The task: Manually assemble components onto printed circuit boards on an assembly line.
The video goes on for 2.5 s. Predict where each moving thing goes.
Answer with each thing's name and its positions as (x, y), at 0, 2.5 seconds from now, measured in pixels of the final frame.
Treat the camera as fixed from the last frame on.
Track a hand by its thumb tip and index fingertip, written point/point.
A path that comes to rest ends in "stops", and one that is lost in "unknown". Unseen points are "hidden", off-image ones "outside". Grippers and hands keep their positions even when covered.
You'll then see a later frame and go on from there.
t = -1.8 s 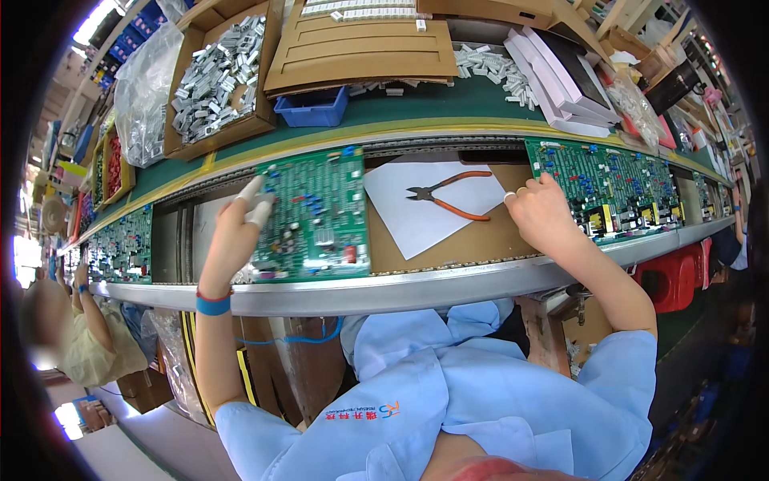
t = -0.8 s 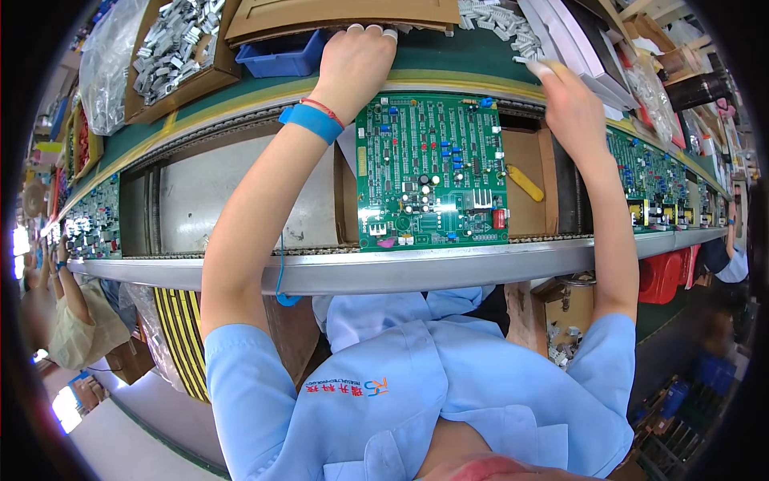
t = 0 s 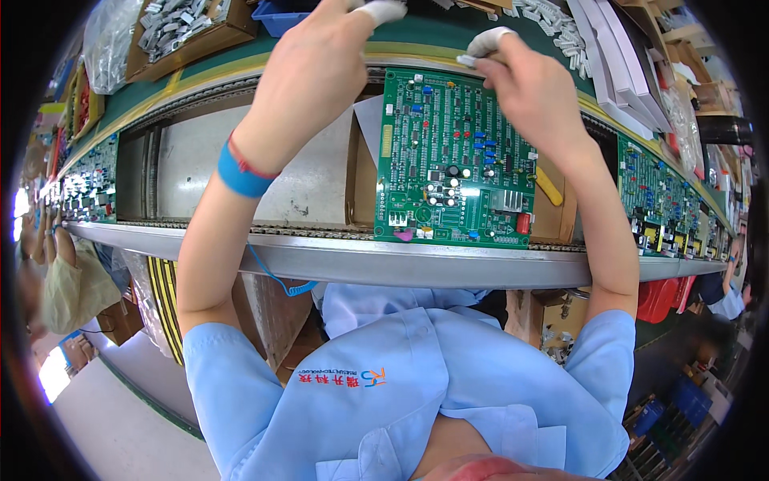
long white connector: (467, 60) (448, 81)
left hand: (368, 35)/(389, 6) (382, 207)/(360, 213)
right hand: (479, 60)/(482, 55) (644, 46)/(648, 35)

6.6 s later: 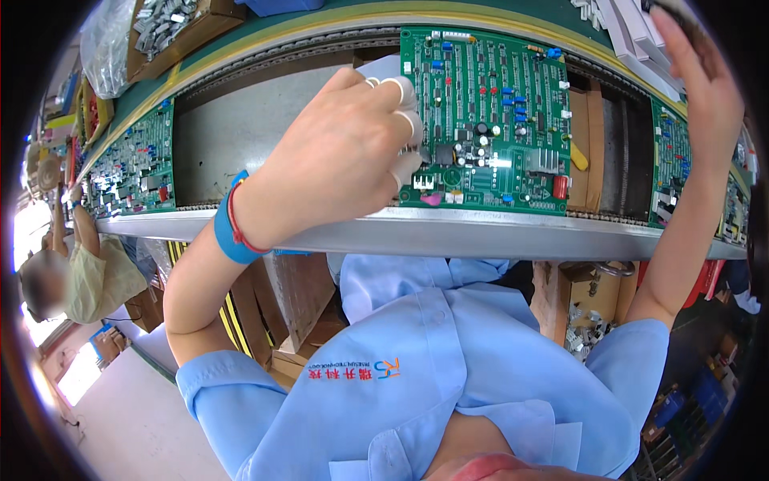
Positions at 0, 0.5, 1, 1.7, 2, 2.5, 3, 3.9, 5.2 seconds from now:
black and blue capacitor: hidden (629, 48) (626, 89) (562, 99) (521, 165) (465, 177) (483, 181) stops
white box relay: hidden hidden hidden hidden hidden (309, 64) (421, 154) hidden (508, 208)
left hand: (401, 161)/(403, 146) (398, 165)/(406, 149) outside outside unknown
right hand: (655, 14)/outside (634, 62)/(628, 33) (614, 100)/(614, 71) (575, 109)/(554, 79) (533, 179)/(521, 147) (483, 191)/(477, 166) (518, 176)/(521, 129) (631, 216)/(643, 192) (598, 298)/(606, 293)

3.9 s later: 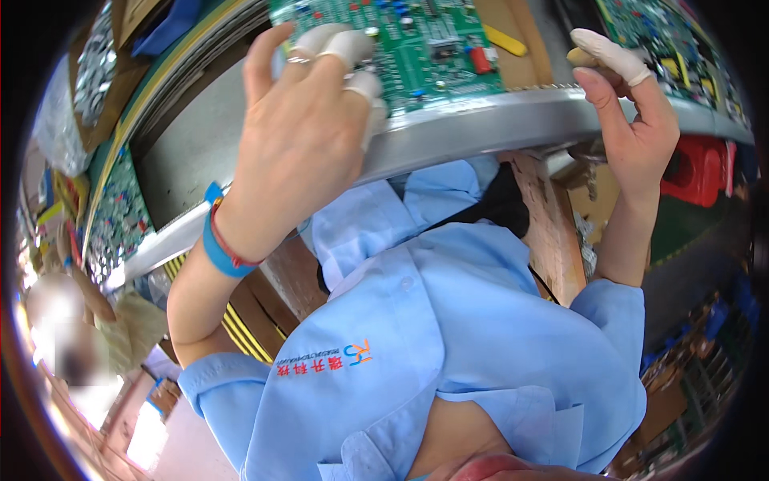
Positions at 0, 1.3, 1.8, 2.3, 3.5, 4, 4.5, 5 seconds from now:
transistor with metal heat sink: hidden hidden hidden (587, 216) (642, 221) (670, 77) (449, 40) (409, 79)
left hand: (354, 109)/(351, 99) (241, 366)/(226, 321) (297, 476)/(286, 471) outside (126, 333)/(116, 343) (194, 247)/(187, 241) (195, 249)/(189, 240) (192, 258)/(181, 247)
right hand: (586, 74)/(584, 38) (609, 207)/(617, 200) (591, 211)/(599, 213) (587, 215)/(597, 208) (625, 198)/(625, 188) (678, 93)/(672, 44) (476, 52)/outside (442, 90)/(412, 58)

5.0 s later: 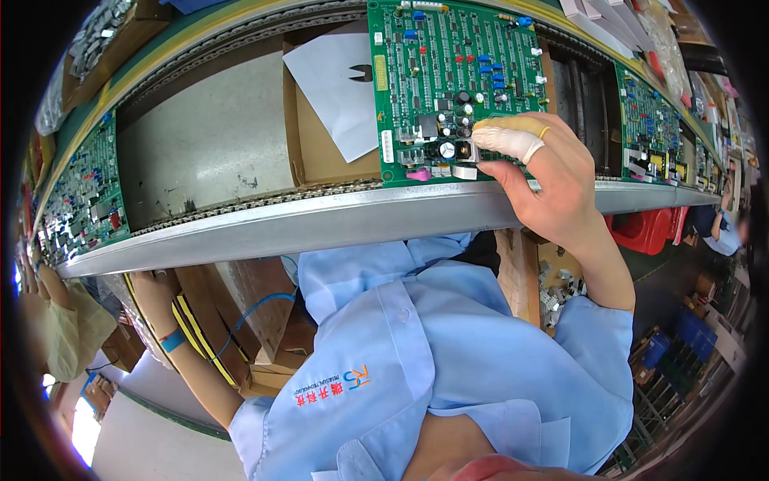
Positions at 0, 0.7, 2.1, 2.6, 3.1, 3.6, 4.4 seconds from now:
green circuit board: (457, 90) (457, 90) (457, 90) (457, 90) (457, 90) (457, 90) (472, 71)
yellow and black transformer: hidden (141, 266) (492, 111) (526, 138) (520, 138) (502, 151) hidden
left hand: (154, 265)/(143, 251) (116, 264)/(116, 227) (484, 154)/(474, 11) (494, 157)/(586, 94) (507, 145)/(560, 82) (492, 161)/(499, 71) (86, 169)/(72, 149)
right hand: (490, 166)/(485, 137) (496, 167)/(478, 149) (618, 277)/(610, 244) (628, 60)/(636, 38) unknown

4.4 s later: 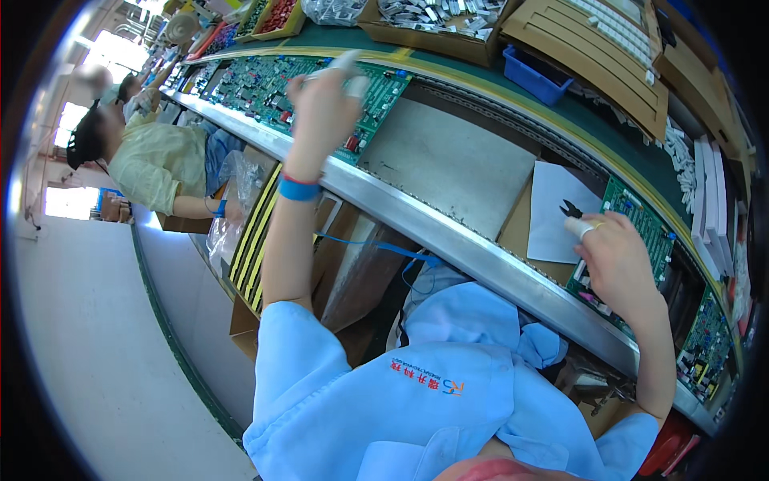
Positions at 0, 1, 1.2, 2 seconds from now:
green circuit board: (627, 247) (658, 294) (662, 295) (684, 320)
green circuit board: (354, 108) (448, 148) (517, 183) (594, 238)
yellow and black transformer: hidden (668, 340) (673, 341) (693, 360)
left hand: (367, 86)/(366, 59) (415, 131)/(424, 108) (488, 164)/(507, 139) (582, 118)/(591, 104)
right hand: (588, 251)/(582, 232) (626, 277)/(626, 273) (634, 279)/(633, 272) (661, 295)/(663, 296)

